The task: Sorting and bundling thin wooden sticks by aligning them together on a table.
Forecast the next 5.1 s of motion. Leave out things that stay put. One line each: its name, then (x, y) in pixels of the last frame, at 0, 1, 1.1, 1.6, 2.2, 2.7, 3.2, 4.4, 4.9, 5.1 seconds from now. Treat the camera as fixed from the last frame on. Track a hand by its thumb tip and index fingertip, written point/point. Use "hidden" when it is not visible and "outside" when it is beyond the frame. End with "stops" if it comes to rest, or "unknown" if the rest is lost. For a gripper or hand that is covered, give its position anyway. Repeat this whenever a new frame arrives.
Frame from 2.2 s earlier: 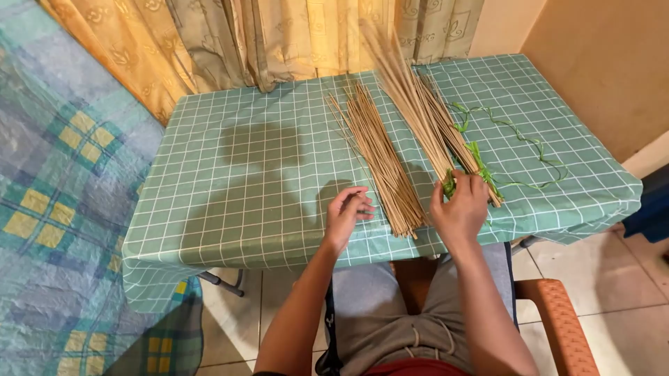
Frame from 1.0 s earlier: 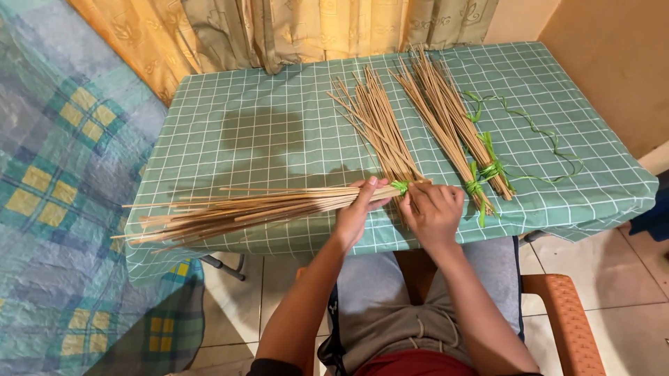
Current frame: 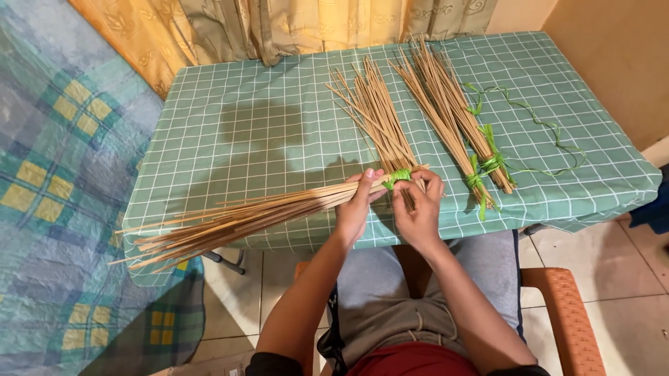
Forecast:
bundle of thin wooden sticks: (282, 209) (282, 199) (285, 199) (297, 192) (287, 194) (305, 179) (300, 128) (400, 134) hidden hidden
green plastic tie: (397, 179) (399, 169) (388, 162) (448, 172) (586, 54) (553, 117) stops
pile of loose wooden sticks: (382, 128) (382, 128) (382, 128) (382, 128) (382, 128) (382, 128) (382, 128) (393, 141) (404, 136) (409, 134)
left hand: (370, 169)/(377, 175) (353, 164)/(361, 172) (347, 162)/(355, 170) (358, 165)/(363, 172) (351, 170)/(358, 177) (360, 169)/(366, 180) (376, 171)/(378, 182) (387, 175)/(382, 171) (401, 145)/(390, 146) (399, 148)/(392, 145)
right hand: (398, 191)/(396, 190) (419, 181)/(434, 175) (420, 179)/(447, 163) (431, 170)/(440, 163) (558, 49)/(564, 61) (477, 121)/(480, 116) (379, 212)/(381, 170) (422, 169)/(430, 161) (424, 170)/(419, 169) (433, 169)/(436, 164)

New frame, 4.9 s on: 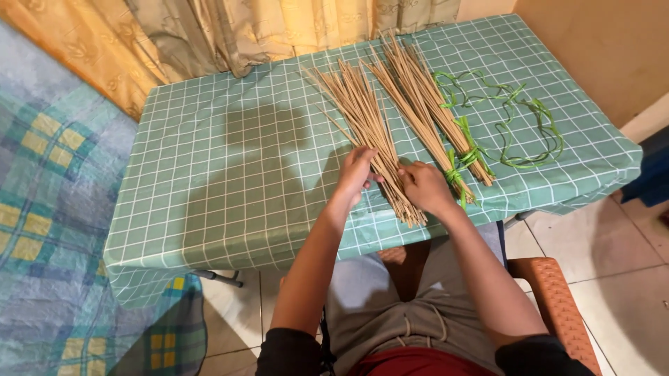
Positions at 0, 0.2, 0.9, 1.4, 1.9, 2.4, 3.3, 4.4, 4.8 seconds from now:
bundle of thin wooden sticks: (418, 125) (418, 125) (420, 100) (300, 142) (286, 197) (285, 208) (288, 209) (281, 207) (283, 207)
green plastic tie: (454, 176) (456, 172) (463, 154) (401, 182) (385, 179) (390, 173) (394, 174) (387, 172) (377, 176)
left hand: (375, 148)/(366, 149) (373, 151)/(368, 149) (357, 180)/(361, 178) (339, 171)/(349, 166) (339, 173)/(350, 175) (349, 180)/(357, 180) (344, 178)/(353, 179) (326, 170)/(337, 172) (330, 174)/(339, 175)
right hand: (401, 171)/(397, 170) (410, 169)/(414, 163) (452, 161)/(462, 161) (393, 187)/(397, 174) (391, 184)/(399, 174) (400, 177)/(402, 175) (405, 180)/(406, 180) (385, 188)/(400, 202) (380, 187)/(411, 158)

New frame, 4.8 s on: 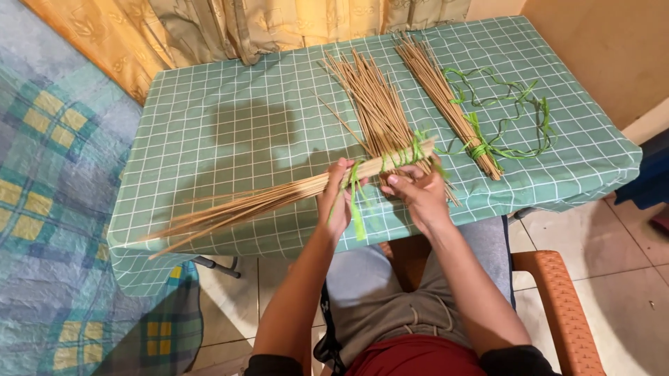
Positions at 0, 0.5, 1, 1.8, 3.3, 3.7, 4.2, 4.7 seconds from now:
bundle of thin wooden sticks: (296, 190) (290, 185) (275, 188) (276, 187) (318, 108) (392, 111) hidden hidden
green plastic tie: (389, 165) (442, 152) (582, 80) (495, 122) stops
left hand: (342, 161)/(350, 163) (334, 159)/(344, 163) (323, 159)/(332, 163) (331, 160)/(339, 166) (371, 171)/(374, 164) (379, 182)/(381, 175) (371, 175)/(376, 173) (366, 173)/(372, 172)
right hand: (392, 175)/(423, 148) (434, 154)/(446, 153) (558, 72)/(569, 71) (471, 152)/(466, 136) (400, 178)/(386, 146) (431, 169)/(419, 137) (452, 149)/(468, 148) (468, 154)/(485, 148)

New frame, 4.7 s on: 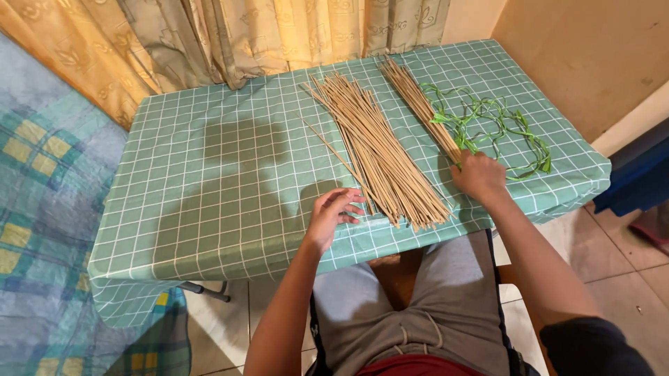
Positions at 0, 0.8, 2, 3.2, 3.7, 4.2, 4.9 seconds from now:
bundle of thin wooden sticks: (431, 120) (286, 193) (275, 221) (292, 202) (248, 209) (248, 191) (353, 118)
green plastic tie: hidden (375, 188) (383, 166) (416, 165) (473, 137) (490, 189) (490, 189)
left hand: (351, 193)/(358, 191) (338, 185)/(352, 187) (340, 190)/(341, 183) (331, 187)/(335, 181) (299, 188)/(304, 186) (316, 182)/(319, 180) (383, 135)/(371, 141)
right hand: (450, 169)/(466, 163) (397, 211)/(393, 197) (388, 177)/(391, 176) (400, 174)/(415, 179) (462, 128)/(480, 130) (425, 137)/(452, 133) (407, 184)/(392, 148)

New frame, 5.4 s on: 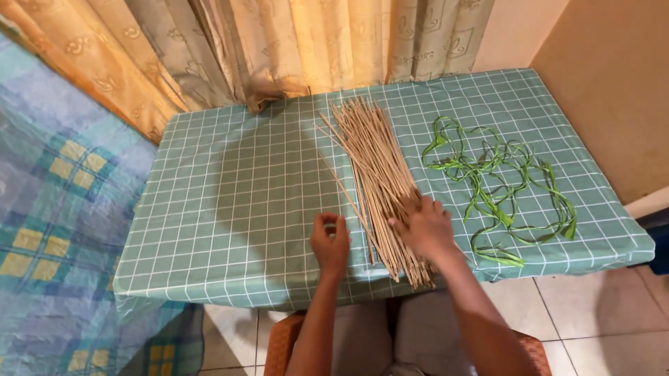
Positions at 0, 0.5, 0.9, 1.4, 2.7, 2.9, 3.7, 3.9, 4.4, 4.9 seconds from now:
pile of loose wooden sticks: (383, 188) (387, 193) (388, 195) (372, 207) stops
small bunch of thin wooden sticks: hidden hidden hidden hidden (332, 191) (337, 188) (337, 185) (320, 183) (339, 171) (347, 169)
left hand: (342, 218)/(338, 219) (376, 192)/(368, 208) (359, 210)/(361, 219) (324, 231)/(337, 232) (332, 229)/(347, 228) (338, 233)/(349, 234) (343, 236)/(352, 244) (328, 227)/(338, 232) (343, 233)/(357, 238) (346, 232)/(360, 236)
right hand: (391, 223)/(404, 200) (405, 203)/(414, 203) (423, 199)/(422, 199) (409, 200)/(408, 199) (394, 235)/(401, 236) (410, 239)/(413, 238) (355, 272)/(356, 272) (348, 298)/(346, 277) (364, 274)/(361, 275) (414, 232)/(417, 230)

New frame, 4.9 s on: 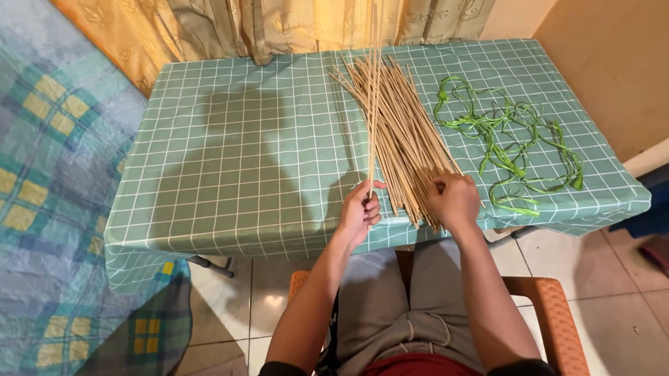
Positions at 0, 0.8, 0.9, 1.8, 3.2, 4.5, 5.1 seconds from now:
small bunch of thin wooden sticks: (373, 115) (358, 129) (341, 137) (358, 117) (369, 113) (360, 111) (355, 126)
left hand: (369, 182)/(383, 186) (363, 183)/(372, 192) (354, 179)/(364, 185) (358, 177)/(374, 172) (364, 176)/(379, 190) (361, 174)/(382, 172) (352, 176)/(383, 188)
right hand: (432, 187)/(434, 186) (367, 237)/(366, 233) (363, 245)/(361, 233) (426, 184)/(430, 174) (383, 221)/(392, 218) (414, 203)/(412, 205) (372, 226)/(370, 228)

